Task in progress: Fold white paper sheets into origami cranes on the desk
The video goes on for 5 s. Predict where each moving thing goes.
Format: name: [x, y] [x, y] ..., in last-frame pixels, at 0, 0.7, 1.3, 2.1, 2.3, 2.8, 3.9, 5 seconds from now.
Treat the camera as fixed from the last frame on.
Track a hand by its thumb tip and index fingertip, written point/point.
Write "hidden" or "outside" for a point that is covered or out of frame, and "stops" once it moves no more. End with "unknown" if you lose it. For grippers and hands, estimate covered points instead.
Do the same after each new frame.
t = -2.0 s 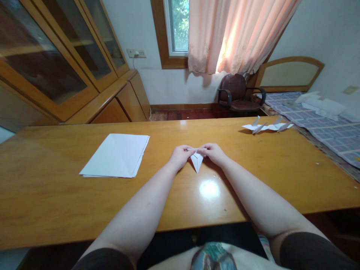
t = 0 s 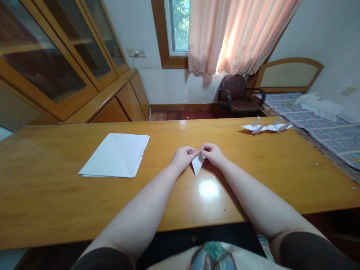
partly folded white origami paper: [197, 162] [196, 161] [195, 156] [198, 160] [199, 159] [204, 151] [196, 152] [192, 163]
left hand: [199, 153]/[198, 153] [198, 152]/[197, 152] [194, 149]/[193, 148] [193, 153]/[193, 154] [193, 153]/[192, 153] [188, 149]/[186, 150] [191, 144]/[191, 151] [191, 154]/[193, 152]
right hand: [201, 153]/[201, 154] [202, 152]/[202, 153] [207, 144]/[209, 147] [196, 154]/[202, 156] [197, 153]/[203, 155] [204, 146]/[208, 148] [198, 154]/[198, 154] [197, 155]/[198, 154]

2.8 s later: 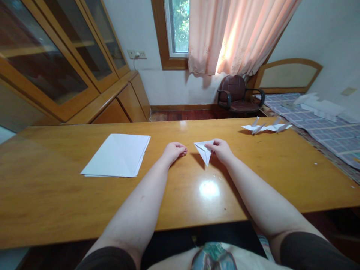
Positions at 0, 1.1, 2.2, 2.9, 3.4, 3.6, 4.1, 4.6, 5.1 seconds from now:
partly folded white origami paper: [204, 151] [196, 152] [192, 163] [195, 161] [199, 162] [199, 163] [200, 158] [199, 155] [195, 152]
left hand: [188, 149]/[187, 150] [192, 145]/[191, 151] [192, 154]/[193, 153] [198, 168]/[197, 151] [196, 158]/[193, 160] [194, 163]/[193, 161] [196, 162]/[200, 160] [205, 175]/[204, 157] [191, 156]/[193, 148]
right hand: [204, 146]/[208, 149] [198, 154]/[199, 155] [198, 155]/[198, 155] [196, 155]/[196, 156] [203, 158]/[205, 162] [205, 163]/[203, 161] [202, 154]/[197, 151] [207, 166]/[202, 146] [198, 163]/[196, 155]

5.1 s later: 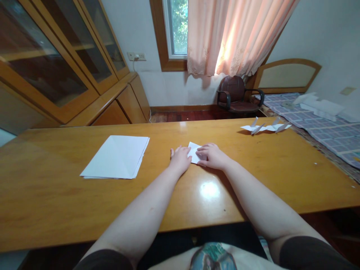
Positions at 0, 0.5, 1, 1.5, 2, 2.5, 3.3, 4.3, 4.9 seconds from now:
partly folded white origami paper: [195, 153] [198, 145] [196, 152] [195, 157] stops
left hand: [190, 157]/[192, 149] [190, 146]/[185, 138] [191, 152]/[189, 144] [189, 155]/[192, 153] [191, 158]/[193, 146] [192, 158]/[194, 148] [191, 158]/[194, 148] [189, 160]/[194, 154] [199, 167]/[195, 151]
right hand: [198, 164]/[195, 156] [202, 151]/[196, 147] [200, 151]/[201, 148] [198, 153]/[194, 152] [197, 159]/[196, 148] [197, 158]/[201, 154] [197, 171]/[202, 164] [197, 169]/[201, 162] [196, 173]/[201, 162]

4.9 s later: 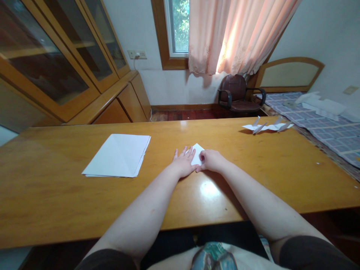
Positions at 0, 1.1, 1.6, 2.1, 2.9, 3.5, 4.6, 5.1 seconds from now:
left hand: [200, 166]/[196, 150] [200, 165]/[193, 147] [192, 161]/[195, 152] [190, 157]/[192, 152] [190, 157]/[191, 156] [191, 159]/[193, 157] [189, 154]/[189, 156] [190, 156]/[193, 153]
right hand: [197, 172]/[202, 161] [205, 148]/[206, 148] [202, 161]/[199, 155] [203, 158]/[200, 157] [203, 160]/[201, 151] [204, 152]/[201, 151] stops

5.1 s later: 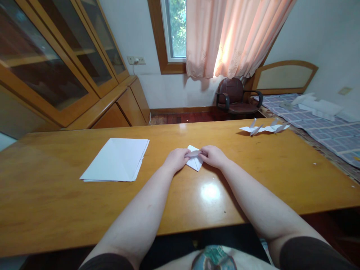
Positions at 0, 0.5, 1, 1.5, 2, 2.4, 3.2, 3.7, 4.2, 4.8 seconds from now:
partly folded white origami paper: [195, 158] [195, 161] [198, 163] [196, 159] [199, 153] [198, 150] [198, 146] stops
left hand: [189, 159]/[191, 156] [189, 156]/[191, 153] [190, 157]/[192, 146] [190, 155]/[189, 155] [190, 158]/[194, 153] [195, 161]/[192, 153] [195, 165]/[199, 155] [196, 166]/[200, 156] stops

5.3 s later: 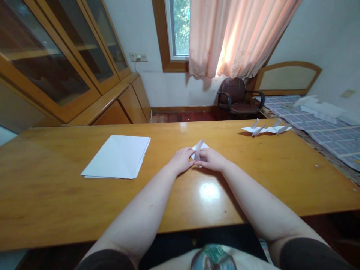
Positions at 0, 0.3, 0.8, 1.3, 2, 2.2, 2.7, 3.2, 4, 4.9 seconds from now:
partly folded white origami paper: [199, 150] [199, 152] [197, 151] [197, 149] [199, 151] [200, 151] [199, 156] [198, 160] [198, 158] [199, 161]
left hand: [197, 162]/[197, 154] [197, 161]/[197, 153] [197, 159]/[196, 154] [194, 157]/[193, 154] [194, 157]/[191, 151] [193, 157]/[191, 151] [194, 158]/[194, 157] [196, 157]/[197, 150] [193, 152]/[198, 148] [195, 153]/[197, 151]
right hand: [195, 164]/[195, 161] [197, 161]/[198, 160] [196, 156]/[198, 157] [200, 154]/[201, 155] [207, 156]/[211, 154] [211, 155]/[213, 151] [203, 153]/[203, 148] [202, 153]/[202, 154] [205, 150]/[206, 152] [202, 149]/[205, 151]

